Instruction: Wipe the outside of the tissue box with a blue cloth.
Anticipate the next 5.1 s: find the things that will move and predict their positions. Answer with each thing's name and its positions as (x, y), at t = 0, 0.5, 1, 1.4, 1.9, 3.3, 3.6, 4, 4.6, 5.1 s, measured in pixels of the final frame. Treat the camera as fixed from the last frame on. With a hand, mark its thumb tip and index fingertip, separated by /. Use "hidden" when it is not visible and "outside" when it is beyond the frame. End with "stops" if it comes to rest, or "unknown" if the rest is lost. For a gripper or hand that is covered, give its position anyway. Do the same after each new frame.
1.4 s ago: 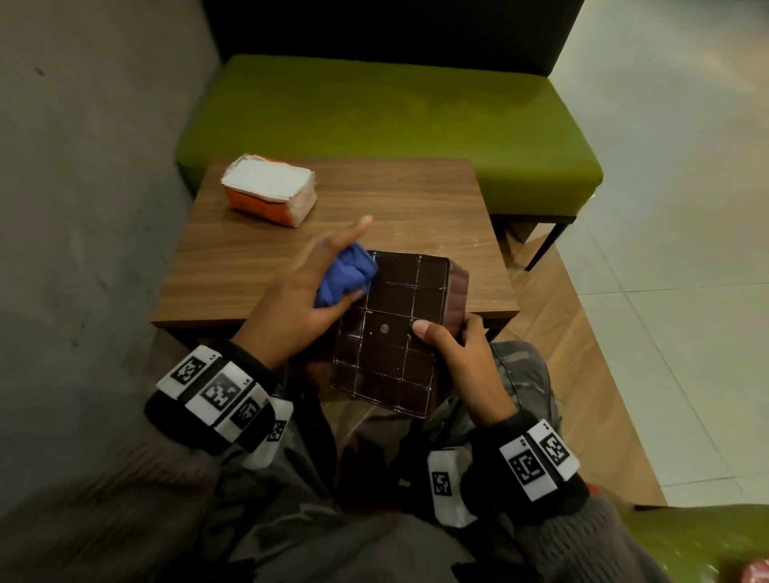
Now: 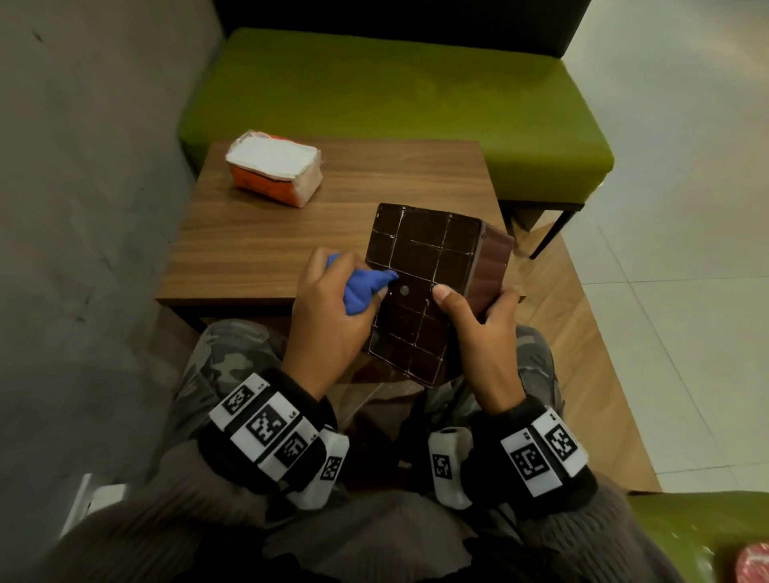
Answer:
blue cloth: (363, 286) (359, 270) (409, 317) (394, 290) (369, 316) (298, 245) (339, 260) (338, 274) (344, 287) (326, 298)
dark brown tissue box: (457, 288) (454, 290) (463, 274) (456, 278) (460, 287) (436, 273) (434, 279) (439, 276) (436, 276) (437, 265)
dark brown box lid with grid pattern: (415, 291) (411, 292) (416, 281) (412, 285) (429, 287) (424, 268) (407, 281) (401, 282) stops
left hand: (389, 290)/(370, 285) (381, 276)/(373, 263) (426, 337)/(428, 319) (412, 294)/(403, 288) (388, 327)/(384, 314) (331, 234)/(296, 214) (363, 266)/(345, 240) (358, 281)/(345, 254) (355, 298)/(358, 271) (339, 307)/(344, 278)
right hand: (434, 285)/(475, 272) (434, 291)/(468, 283) (445, 280)/(470, 284) (435, 287)/(462, 284) (472, 271)/(485, 271) (460, 288)/(475, 278) (439, 299)/(476, 279) (433, 296)/(484, 274) (433, 296)/(478, 279) (430, 303)/(484, 268)

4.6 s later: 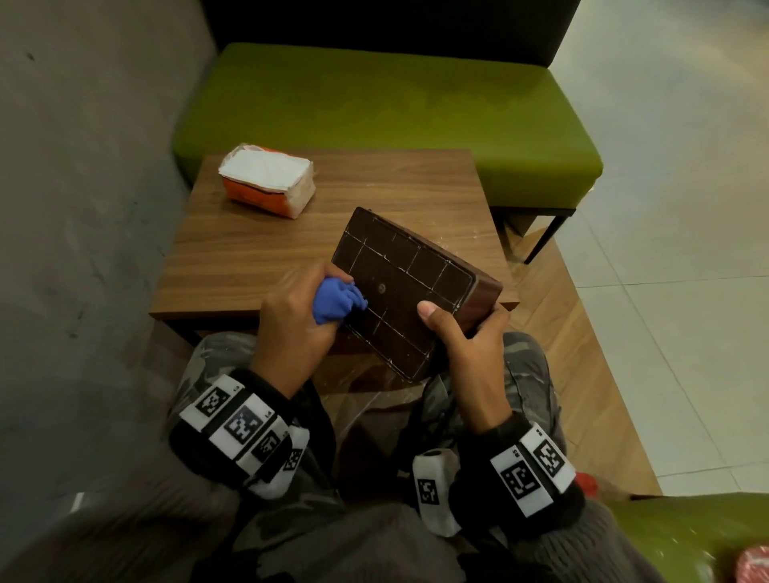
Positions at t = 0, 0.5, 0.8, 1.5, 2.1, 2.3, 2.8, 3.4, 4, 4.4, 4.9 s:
blue cloth: (336, 299) (318, 310) (366, 352) (321, 314) (305, 322) (311, 333) (337, 352) (339, 339) (355, 280) (416, 317) (384, 252)
dark brown tissue box: (428, 286) (428, 275) (426, 274) (427, 285) (426, 289) (426, 289) (422, 287) (422, 292) (434, 296) (432, 253) (429, 279)
dark brown box lid with grid pattern: (390, 291) (387, 291) (389, 288) (397, 293) (388, 303) (390, 304) (389, 298) (395, 297) (400, 310) (411, 242) (381, 318)
left hand: (348, 309)/(350, 283) (331, 319)/(336, 290) (398, 368)/(387, 336) (341, 320)/(338, 292) (319, 323)/(320, 297) (323, 339)/(326, 307) (351, 358)/(353, 322) (354, 339)/(353, 306) (380, 252)/(371, 217) (446, 348)/(441, 282) (417, 256)/(400, 203)
right hand: (424, 307)/(470, 288) (421, 314)/(474, 277) (424, 303)/(471, 273) (436, 313)/(478, 275) (427, 319)/(473, 277) (428, 319)/(473, 279) (430, 316)/(471, 277) (434, 313)/(465, 285) (409, 315)/(454, 282) (439, 263)/(467, 277) (386, 295)/(452, 269)

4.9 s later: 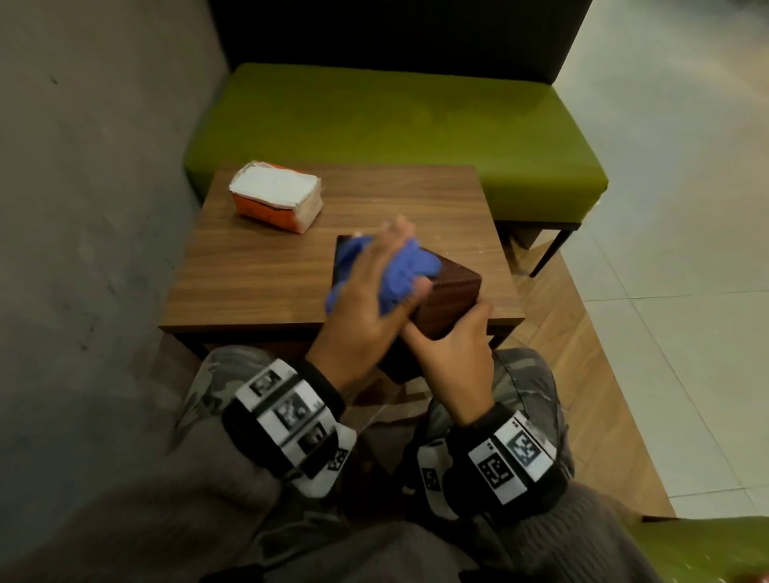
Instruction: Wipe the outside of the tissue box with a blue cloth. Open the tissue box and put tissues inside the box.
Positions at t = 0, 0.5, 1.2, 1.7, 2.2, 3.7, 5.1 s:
blue cloth: (390, 270) (351, 301) (286, 335) (292, 322) (308, 320) (371, 275) (273, 273)
dark brown tissue box: (435, 301) (442, 294) (437, 269) (450, 261) (460, 258) stops
dark brown box lid with grid pattern: (387, 337) (409, 295) (438, 244) (452, 240) (461, 241) stops
left hand: (423, 276)/(406, 223) (363, 254)/(350, 236) (277, 271)/(301, 292) (282, 284)/(297, 268) (334, 318)/(326, 263) (385, 308)/(354, 260) (227, 272)/(235, 242)
right hand: (392, 313)/(458, 286) (426, 300)/(471, 291) (470, 237)/(455, 259) (483, 218)/(498, 233) (326, 305)/(326, 291) (379, 230)/(378, 222) (330, 263)/(329, 251)

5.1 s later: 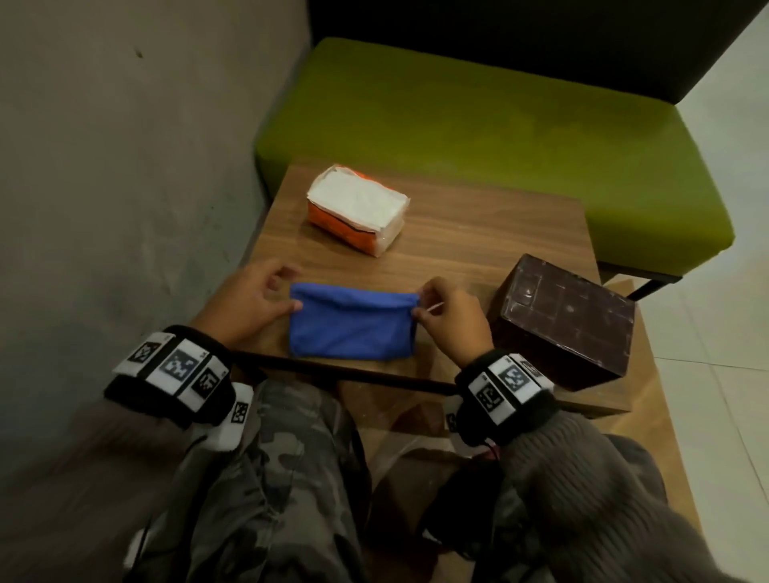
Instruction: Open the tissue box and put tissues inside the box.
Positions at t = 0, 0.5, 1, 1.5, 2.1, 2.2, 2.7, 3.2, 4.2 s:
dark brown tissue box: (561, 329) (550, 330) (509, 335) (502, 335) (525, 334) (525, 334) (496, 315) (500, 314) (495, 309)
dark brown box lid with grid pattern: (568, 313) (555, 304) (509, 310) (495, 311) (525, 285) (531, 275) (494, 233) (497, 244) (497, 244)
left hand: (297, 306)/(313, 275) (461, 342)/(463, 294) (488, 363)/(495, 264) (488, 363)/(483, 267) (484, 299)/(497, 247) (472, 250)/(480, 228) (466, 215)/(457, 226) (411, 187)/(415, 183) (371, 224)/(366, 213)
right hand: (414, 311)/(415, 297) (554, 352)/(594, 277) (534, 371)/(540, 275) (531, 367)/(515, 271) (551, 328)/(524, 259) (561, 282)/(532, 245) (546, 332)/(548, 310) (549, 314)/(549, 302) (550, 299)/(540, 299)

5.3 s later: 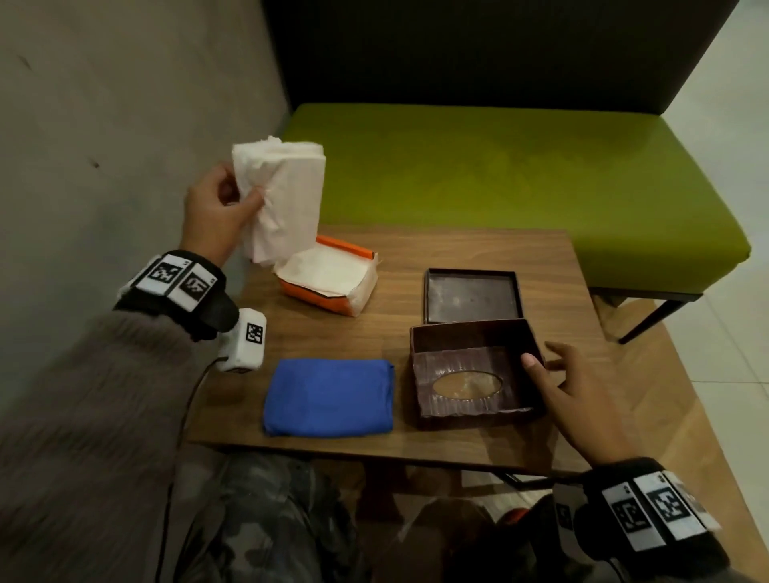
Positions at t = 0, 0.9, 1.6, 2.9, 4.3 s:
dark brown tissue box: (476, 370) (493, 378) stops
stack of white tissues: (281, 201) (460, 576) outside (442, 547) (474, 374)
left hand: (263, 193)/(260, 181) (424, 451)/(447, 439) (434, 442)/(432, 415) (398, 462)/(406, 439) (448, 377)/(437, 353)
right hand: (526, 356)/(540, 340) (452, 460)/(451, 430) (455, 475)/(448, 441) (477, 464)/(466, 434) (505, 359)/(519, 353)

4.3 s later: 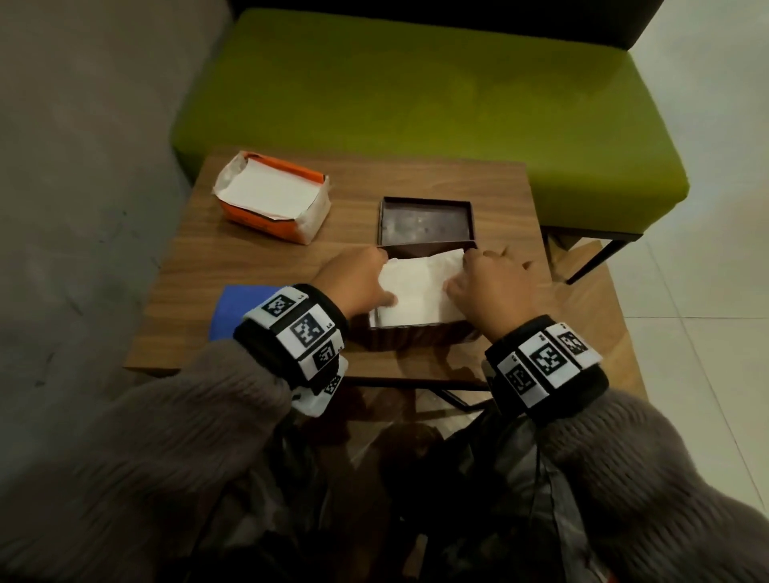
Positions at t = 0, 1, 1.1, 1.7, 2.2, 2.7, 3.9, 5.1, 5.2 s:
stack of white tissues: (419, 290) (404, 293) stops
stack of white tissues: (270, 191) (290, 197) (293, 198) (275, 151) (297, 226) (387, 367) (376, 382) (388, 402) (394, 399)
left hand: (397, 298)/(387, 276) (285, 221)/(287, 199) (282, 216)/(283, 202) (253, 158)/(252, 148) (267, 207)/(277, 189) (362, 321)/(380, 310) (338, 362)/(345, 326) (383, 383)/(387, 351) (394, 381)/(390, 345)
right hand: (452, 281)/(467, 275) (390, 336)/(401, 315) (389, 337)/(400, 315) (378, 331)/(401, 297) (368, 281)/(389, 254) (393, 321)/(393, 304) (454, 343)/(412, 328) (410, 365)/(396, 333) (397, 360)/(396, 329)

